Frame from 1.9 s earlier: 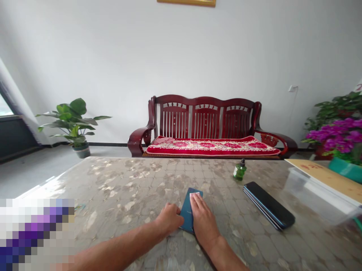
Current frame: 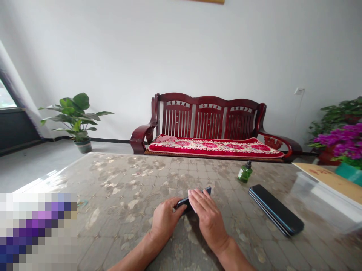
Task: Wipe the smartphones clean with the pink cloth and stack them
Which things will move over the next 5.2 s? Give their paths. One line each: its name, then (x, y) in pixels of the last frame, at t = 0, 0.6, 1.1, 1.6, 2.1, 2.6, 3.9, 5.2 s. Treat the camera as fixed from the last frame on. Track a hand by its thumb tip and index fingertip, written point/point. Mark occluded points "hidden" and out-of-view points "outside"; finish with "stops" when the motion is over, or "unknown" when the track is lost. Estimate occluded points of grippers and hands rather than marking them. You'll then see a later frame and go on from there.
blue smartphone with black screen: (192, 201) (194, 200) (192, 199) (193, 200) (189, 209) (189, 202) stops
small pink cloth: (192, 200) (188, 198) (210, 189) (215, 192) (195, 209) (187, 210) (202, 198) (208, 188)
left hand: (183, 205)/(185, 204) (183, 204)/(185, 202) (179, 204)/(182, 201) (180, 205)/(182, 204) (192, 208)/(190, 211) (186, 204)/(189, 205) (187, 204)/(186, 202) (182, 204)/(182, 205)
right hand: (199, 206)/(188, 195) (197, 207)/(186, 195) (214, 194)/(207, 183) (212, 190)/(208, 186) (200, 210)/(192, 200) (195, 214)/(186, 202) (203, 198)/(195, 190) (212, 192)/(205, 183)

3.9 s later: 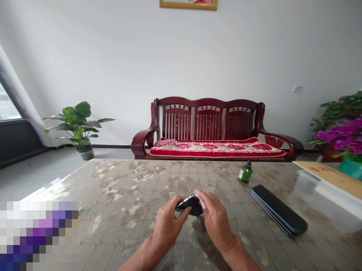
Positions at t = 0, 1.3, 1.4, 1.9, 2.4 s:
blue smartphone with black screen: (191, 205) (192, 204) (193, 204) (198, 211) (201, 220)
small pink cloth: (201, 201) (208, 191) (208, 191) (211, 197) (203, 202)
left hand: (187, 207)/(186, 205) (182, 208)/(183, 208) (183, 210)/(184, 210) (188, 225)/(197, 216) (194, 249)/(203, 231)
right hand: (202, 201)/(195, 192) (212, 194)/(205, 186) (211, 194)/(205, 188) (215, 201)/(208, 192) (211, 208)/(199, 197)

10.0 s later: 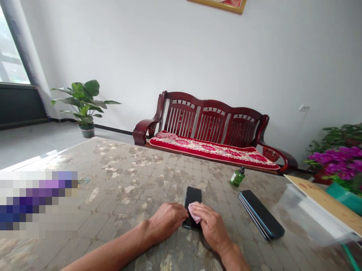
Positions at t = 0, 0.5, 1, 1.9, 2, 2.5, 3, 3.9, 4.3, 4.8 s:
blue smartphone with black screen: (192, 206) (192, 208) (189, 205) (198, 215) (199, 215) (195, 216) (195, 214) stops
small pink cloth: (195, 212) (195, 214) (199, 208) (200, 202) (199, 202) (194, 203) (196, 215) (197, 199) (195, 207) (192, 209)
left hand: (186, 218)/(187, 224) (180, 206)/(199, 200) (179, 207)/(189, 194) (190, 236)/(196, 226) (190, 236)/(196, 226) (188, 244)/(196, 234) (190, 242)/(197, 232) (186, 244)/(194, 227) (189, 243)/(194, 232) (188, 238)/(192, 232)
right hand: (201, 217)/(188, 209) (200, 220)/(188, 217) (205, 213)/(193, 206) (204, 207)/(193, 199) (203, 208)/(193, 200) (197, 208)/(188, 200) (203, 225)/(189, 211) (202, 207)/(191, 196) (201, 214)/(189, 202) (198, 213)/(186, 204)

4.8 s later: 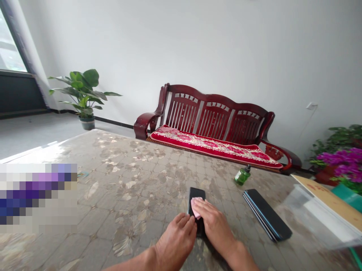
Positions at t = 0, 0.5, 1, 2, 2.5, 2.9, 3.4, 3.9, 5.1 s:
blue smartphone with black screen: (197, 211) (197, 210) (197, 210) (195, 208) (195, 199) (194, 198) (194, 199) hidden (195, 205)
small pink cloth: (196, 207) (194, 206) (193, 204) (198, 194) (198, 205) (197, 205) (196, 203) (199, 200) (208, 197)
left hand: (192, 236)/(196, 230) (193, 234)/(195, 228) (192, 238)/(195, 232) (189, 232)/(192, 226) (182, 217)/(187, 214) (184, 217)/(193, 201) (191, 207)/(184, 194) unknown
right hand: (202, 212)/(189, 202) (200, 215)/(187, 204) (198, 210)/(186, 199) (200, 201)/(189, 190) (204, 211)/(192, 203) (201, 215)/(191, 200) (199, 213)/(190, 199) (203, 202)/(197, 196) (213, 205)/(204, 194)

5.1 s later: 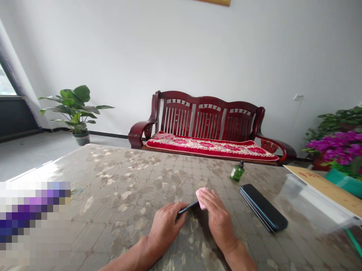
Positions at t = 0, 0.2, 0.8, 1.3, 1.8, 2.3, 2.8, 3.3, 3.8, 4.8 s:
small pink cloth: (202, 197) (192, 206) (198, 205) (195, 207) (203, 203) (196, 206) (201, 200) (198, 202) (198, 204) (201, 200)
right hand: (208, 205)/(197, 195) (200, 213)/(189, 202) (204, 210)/(193, 200) (201, 212)/(190, 202) (208, 207)/(197, 198) (204, 211)/(193, 201) (207, 206)/(197, 198) (205, 207)/(195, 198) (204, 209)/(194, 200) (207, 207)/(198, 198)

